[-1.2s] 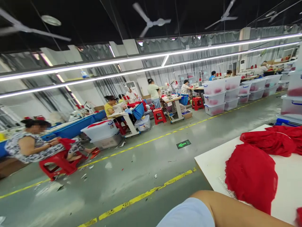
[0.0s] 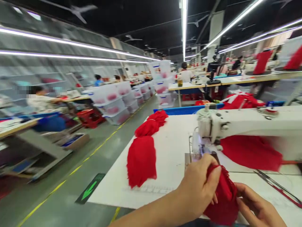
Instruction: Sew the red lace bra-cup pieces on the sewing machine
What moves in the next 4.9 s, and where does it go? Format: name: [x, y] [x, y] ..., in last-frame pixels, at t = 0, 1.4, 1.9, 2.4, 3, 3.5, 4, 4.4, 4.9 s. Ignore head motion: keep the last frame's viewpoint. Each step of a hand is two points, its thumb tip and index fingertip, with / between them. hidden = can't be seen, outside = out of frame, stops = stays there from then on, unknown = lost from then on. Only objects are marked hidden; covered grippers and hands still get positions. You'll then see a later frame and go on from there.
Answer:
red lace bra-cup piece: [222, 195] [249, 156] [250, 154] [250, 151] stops
red lace bra-cup piece: [142, 160] [142, 160] [142, 160] [144, 158] [154, 178] [187, 188] [190, 191] [195, 193] [196, 196]
left hand: [220, 167]/[220, 174] [244, 148]/[238, 137] [244, 190]/[239, 169] [133, 142]/[130, 144] [159, 149]/[160, 154] [179, 156]/[178, 162] [188, 163]/[185, 167] [189, 164]/[187, 165] [198, 176]/[196, 167]
right hand: [233, 198]/[225, 182] [243, 142]/[247, 138] unknown

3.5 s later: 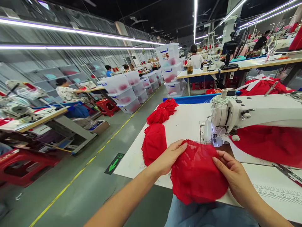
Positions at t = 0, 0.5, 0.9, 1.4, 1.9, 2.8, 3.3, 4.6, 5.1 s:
red lace bra-cup piece: [198, 172] [201, 175] [206, 178] [207, 180] [193, 162] [192, 166] [198, 162] [200, 153] [199, 151]
left hand: [191, 143]/[190, 149] [201, 150]/[196, 154] [201, 151]/[198, 153] [209, 163]/[207, 154] [184, 136]/[181, 140] [199, 155]/[199, 159] [203, 151]/[207, 144] [205, 147]/[215, 141] [205, 145]/[216, 140]
right hand: [213, 155]/[210, 155] [220, 152]/[216, 156] [222, 151]/[219, 155] [209, 155]/[208, 157] [228, 168]/[221, 167] [219, 192]/[210, 190] [219, 174]/[216, 177] [220, 156]/[215, 152] [219, 155]/[216, 154]

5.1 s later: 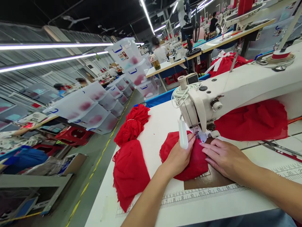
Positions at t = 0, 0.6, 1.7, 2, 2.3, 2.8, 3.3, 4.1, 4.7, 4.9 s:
red lace bra-cup piece: [185, 156] [182, 155] [180, 151] [180, 151] [179, 151] [179, 149] stops
left hand: [190, 147]/[199, 136] [195, 148]/[199, 143] [213, 174]/[202, 148] [215, 175]/[202, 147] [213, 170]/[201, 143] [205, 167]/[196, 160] [189, 160]/[199, 148] [197, 163]/[201, 150] [195, 158]/[200, 146] [195, 155]/[199, 143]
right hand: [207, 154]/[204, 153] [208, 168]/[203, 169] [207, 169]/[209, 175] [207, 168]/[210, 174] [207, 165]/[210, 171] [210, 166]/[209, 171] [209, 169]/[210, 176] [209, 169]/[208, 175] [207, 164]/[213, 172] [206, 160]/[212, 169]

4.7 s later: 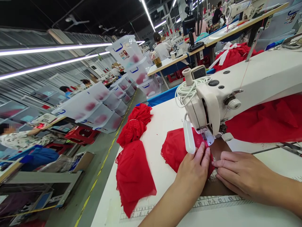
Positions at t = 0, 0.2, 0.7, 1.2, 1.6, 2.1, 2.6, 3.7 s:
red lace bra-cup piece: [185, 151] [185, 151] [184, 149] [184, 147] [182, 144] [182, 143] [181, 142] [190, 182]
left hand: [203, 161]/[208, 147] [202, 157]/[207, 144] [203, 159]/[206, 147] [202, 155]/[206, 145] [198, 152]/[204, 142] [200, 153]/[205, 145] [199, 152]/[204, 142] [222, 205]/[220, 178]
right hand: [218, 170]/[224, 179] [217, 166]/[223, 175] [217, 162]/[222, 170] [216, 159]/[220, 166] [215, 156]/[218, 161] [216, 155]/[217, 160] [216, 156]/[217, 159] [223, 158]/[220, 159]

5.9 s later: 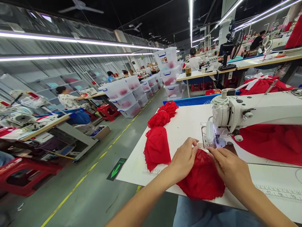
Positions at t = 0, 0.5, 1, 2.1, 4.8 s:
red lace bra-cup piece: [201, 175] [199, 173] [254, 207] [272, 144] [273, 143]
left hand: [196, 144]/[196, 148] [175, 168]/[173, 172] [223, 199]/[227, 186] [258, 159]/[278, 151] [166, 128]/[166, 132]

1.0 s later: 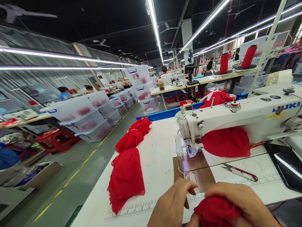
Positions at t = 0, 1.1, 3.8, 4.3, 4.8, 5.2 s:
red lace bra-cup piece: [217, 211] [226, 143] stops
red lace bra-cup piece: [126, 177] [126, 177] [114, 184] [155, 191] [134, 199] [174, 186]
left hand: [194, 215]/[197, 198] [219, 160]/[229, 149] [129, 153]/[131, 156] [142, 172]/[132, 188] [122, 155]/[129, 156] [152, 179]/[152, 172]
right hand: [212, 206]/[199, 204] [237, 132]/[234, 143] unknown

